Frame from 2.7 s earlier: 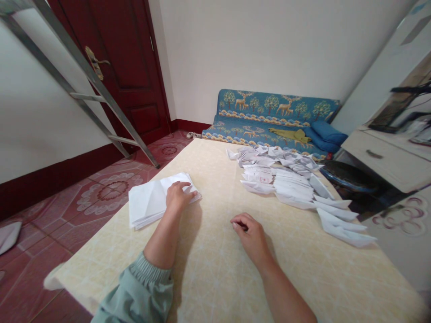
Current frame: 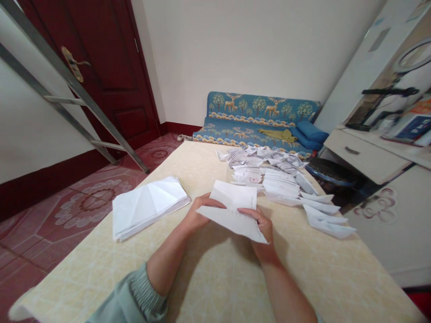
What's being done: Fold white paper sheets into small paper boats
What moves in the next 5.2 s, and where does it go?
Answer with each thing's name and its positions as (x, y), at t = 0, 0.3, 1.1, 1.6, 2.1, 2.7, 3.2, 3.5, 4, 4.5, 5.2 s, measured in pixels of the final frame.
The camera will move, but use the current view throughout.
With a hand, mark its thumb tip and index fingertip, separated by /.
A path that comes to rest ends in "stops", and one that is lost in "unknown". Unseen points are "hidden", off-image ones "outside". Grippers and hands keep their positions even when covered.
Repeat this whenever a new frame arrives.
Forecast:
white paper sheet: (233, 211) (234, 197) (235, 209) (235, 209) (234, 201) (236, 208) (235, 202) (237, 208) (235, 213) stops
left hand: (225, 212)/(227, 207) (224, 208)/(223, 204) (225, 213)/(220, 212) (226, 217)/(227, 211) (226, 208)/(228, 206) (226, 211)/(226, 209) (222, 203)/(223, 205) (225, 205)/(225, 208) (221, 202)/(221, 203) (219, 199)/(220, 202) (218, 198)/(217, 202)
right hand: (241, 218)/(240, 208) (244, 210)/(242, 209) (248, 214)/(248, 210) (243, 215)/(245, 211) (243, 212)/(242, 207) (248, 210)/(246, 207) (252, 208)/(248, 205) (252, 209)/(251, 205) (258, 208)/(254, 209) (258, 208)/(258, 214) (261, 208)/(261, 208)

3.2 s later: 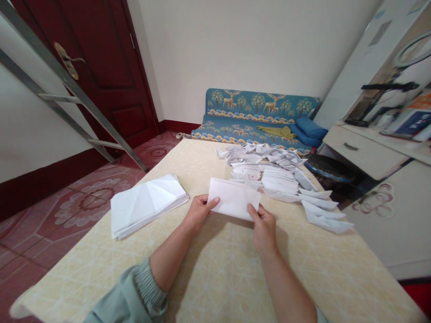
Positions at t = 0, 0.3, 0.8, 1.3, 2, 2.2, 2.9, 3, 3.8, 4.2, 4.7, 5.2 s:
white paper sheet: (234, 199) (236, 205) (233, 210) (235, 211) (234, 212) (234, 212) (233, 214) (233, 214) (232, 213) (232, 215) (231, 217) (240, 223)
left hand: (221, 200)/(222, 203) (223, 202)/(223, 205) (220, 199)/(220, 200) (217, 196)/(218, 200) (216, 196)/(215, 200) (217, 196)/(215, 200) (216, 196)/(214, 200) (216, 196)/(214, 201) (216, 195)/(214, 200) (216, 196)/(214, 200) (217, 196)/(213, 201) (225, 209)/(224, 197)
right hand: (250, 205)/(247, 202) (251, 206)/(250, 202) (256, 205)/(252, 206) (256, 205)/(256, 211) (259, 205)/(259, 205) (258, 205)/(260, 205) (256, 206)/(261, 209) (256, 206)/(260, 209) (256, 206)/(257, 205) (257, 206)/(258, 208) (256, 206)/(256, 210) (260, 208)/(260, 210)

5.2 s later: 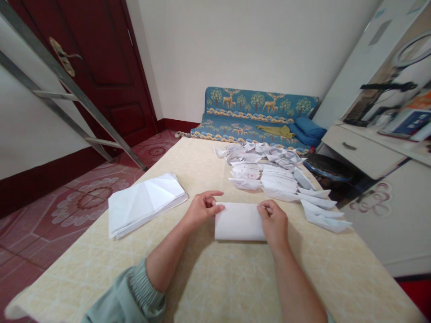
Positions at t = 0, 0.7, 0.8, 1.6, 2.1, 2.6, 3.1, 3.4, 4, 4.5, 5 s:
white paper sheet: (240, 222) (249, 250) (249, 250) (250, 251) (249, 252) (248, 251) (250, 248) (252, 244) (249, 248) stops
left hand: (225, 208)/(223, 196) (237, 252)/(244, 233) (236, 252)/(244, 233) (233, 261)/(250, 238) (245, 248)/(256, 233) (242, 247)/(257, 230) (244, 247)/(255, 229) (243, 245)/(256, 229) (239, 234)/(255, 228) (236, 229)/(253, 229) (236, 230)/(249, 213)
right hand: (260, 207)/(259, 209) (254, 213)/(253, 216) (254, 213)/(252, 216) (255, 214)/(253, 216) (254, 214)/(253, 216) (256, 218)/(255, 206) (247, 272)/(257, 231) (236, 310)/(248, 243) (247, 287)/(256, 236) (266, 267)/(266, 232) (267, 242)/(269, 235)

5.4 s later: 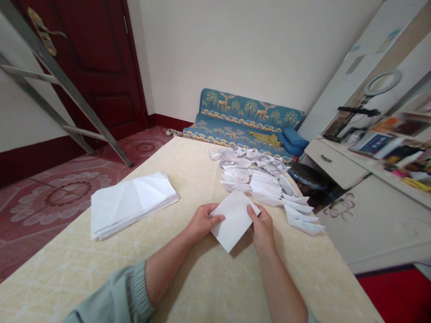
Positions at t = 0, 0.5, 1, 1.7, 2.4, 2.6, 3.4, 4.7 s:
white paper sheet: (234, 220) (235, 210) (240, 205) (240, 206) (237, 201) (236, 200) (235, 200) (240, 207)
left hand: (226, 218)/(228, 209) (220, 206)/(218, 198) (223, 210)/(220, 201) (224, 211)/(221, 209) (220, 206)/(220, 209) (220, 205)/(219, 210) (220, 206)/(213, 213) (228, 220)/(223, 222)
right hand: (248, 206)/(248, 206) (247, 208)/(245, 210) (256, 206)/(253, 213) (256, 206)/(253, 214) (240, 211)/(241, 205) (237, 213)/(237, 206) (236, 213)/(237, 208) (233, 220)/(234, 211)

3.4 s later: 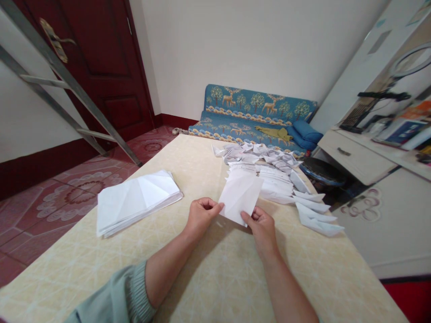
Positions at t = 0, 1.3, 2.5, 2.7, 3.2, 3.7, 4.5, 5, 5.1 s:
white paper sheet: (240, 197) (246, 206) (249, 230) (249, 234) (250, 229) (244, 205) (245, 224) (231, 188) (231, 187)
left hand: (224, 204)/(217, 211) (233, 219)/(228, 221) (217, 208)/(224, 211) (218, 208)/(223, 213) (225, 215)/(226, 220) (233, 220)/(229, 221) (232, 235)/(222, 232) (230, 208)/(225, 215) (231, 209)/(228, 215)
right hand: (242, 211)/(242, 207) (238, 219)/(240, 209) (243, 225)/(237, 220) (245, 228)/(238, 222) (242, 227)/(239, 218) (238, 217)/(238, 214) (270, 206)/(263, 213) (238, 212)/(236, 215) (238, 212)/(236, 217)

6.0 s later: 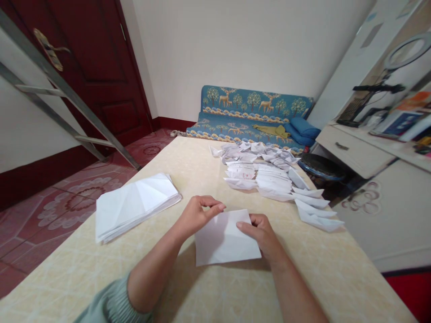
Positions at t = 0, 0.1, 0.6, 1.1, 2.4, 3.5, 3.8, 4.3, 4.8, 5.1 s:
white paper sheet: (226, 238) (225, 240) (223, 243) (226, 243) (226, 223) (218, 221) (225, 242) (235, 213) (231, 211) (229, 204)
left hand: (223, 205)/(225, 209) (226, 210)/(227, 215) (226, 214)/(226, 221) (223, 216)/(225, 220) (216, 199)/(214, 206) (214, 200)/(213, 207) (221, 211)/(223, 213) (227, 217)/(227, 195) (228, 219)/(230, 217) (229, 216)/(227, 220)
right hand: (238, 223)/(237, 230) (237, 225)/(236, 232) (235, 229)/(235, 237) (237, 226)/(234, 232) (242, 215)/(239, 220) (244, 218)/(241, 208) (231, 231)/(226, 223) (243, 217)/(240, 207) (234, 223)/(232, 212) (236, 215)/(236, 222)

